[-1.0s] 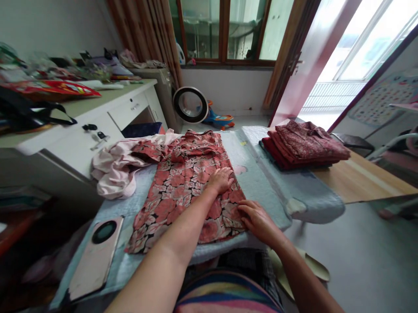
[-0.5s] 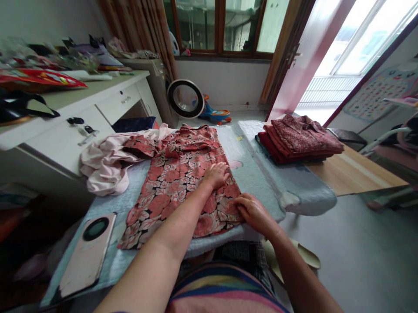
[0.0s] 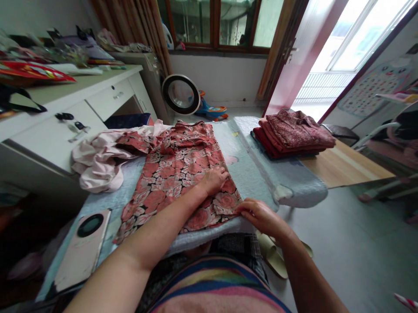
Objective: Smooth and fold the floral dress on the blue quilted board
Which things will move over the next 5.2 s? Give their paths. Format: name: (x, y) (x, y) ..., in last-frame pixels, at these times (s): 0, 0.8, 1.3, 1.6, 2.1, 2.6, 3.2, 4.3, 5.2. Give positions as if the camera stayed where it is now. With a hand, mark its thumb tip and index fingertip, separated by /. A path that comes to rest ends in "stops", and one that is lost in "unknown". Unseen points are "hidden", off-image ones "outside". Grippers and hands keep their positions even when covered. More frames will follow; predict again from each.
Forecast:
left hand: (226, 180)/(227, 178) (229, 210)/(232, 194) (230, 211)/(235, 202) (230, 210)/(235, 201) (231, 205)/(234, 199) (230, 176)/(228, 173) (230, 177)/(228, 172) stops
right hand: (242, 212)/(236, 215) (238, 191)/(233, 193) (229, 172)/(224, 175) (221, 161)/(216, 164) (222, 154)/(216, 154) (220, 155)/(221, 148) (222, 149)/(220, 148) (222, 153)/(217, 154) (221, 153)/(219, 155)

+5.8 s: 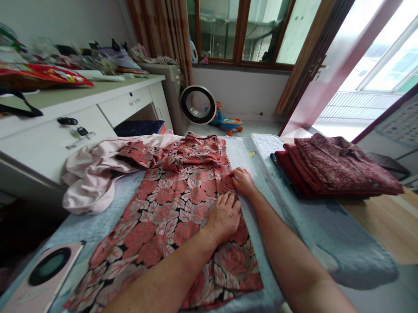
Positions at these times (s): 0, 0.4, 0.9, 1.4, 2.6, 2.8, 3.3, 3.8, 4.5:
right hand: (234, 178)/(228, 176) (233, 179)/(228, 171) (230, 190)/(226, 175) (231, 179)/(230, 169) (233, 181)/(230, 171) stops

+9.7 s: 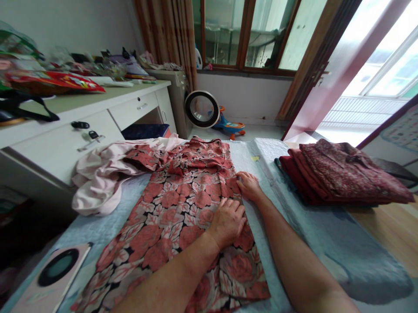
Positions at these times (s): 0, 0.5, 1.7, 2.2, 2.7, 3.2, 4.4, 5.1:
red floral dress: (189, 210) (190, 211) (189, 211) (189, 211) (190, 211) (191, 213) (200, 210) (195, 207)

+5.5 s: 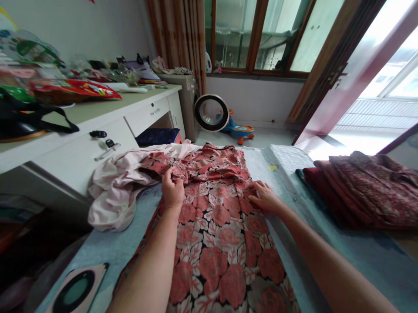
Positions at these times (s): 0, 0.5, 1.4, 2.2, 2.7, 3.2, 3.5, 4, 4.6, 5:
left hand: (178, 179)/(175, 168) (178, 178)/(173, 166) (178, 177)/(159, 162) (192, 184)/(197, 178) (193, 183)/(193, 172) (193, 183)/(191, 174) (193, 185)/(193, 181) (192, 185)/(194, 182) (193, 186)/(195, 186) (192, 185)/(195, 182)
right hand: (250, 195)/(247, 188) (241, 175)/(236, 175) (238, 175)/(235, 173) (236, 179)/(237, 179) (239, 179)/(236, 179) (239, 178)/(236, 178) (236, 178)/(236, 178) stops

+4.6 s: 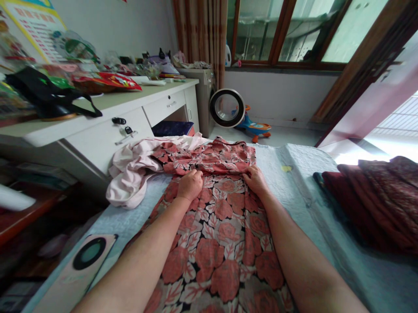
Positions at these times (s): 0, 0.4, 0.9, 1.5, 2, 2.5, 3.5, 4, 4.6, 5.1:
left hand: (199, 178)/(201, 178) (199, 177)/(201, 174) (199, 167)/(203, 168) (200, 171)/(204, 168) (202, 167)/(203, 170) (200, 176)/(203, 178) (199, 170)/(205, 169) (198, 168)/(203, 167) (193, 171)/(197, 168) (191, 176)/(197, 173)

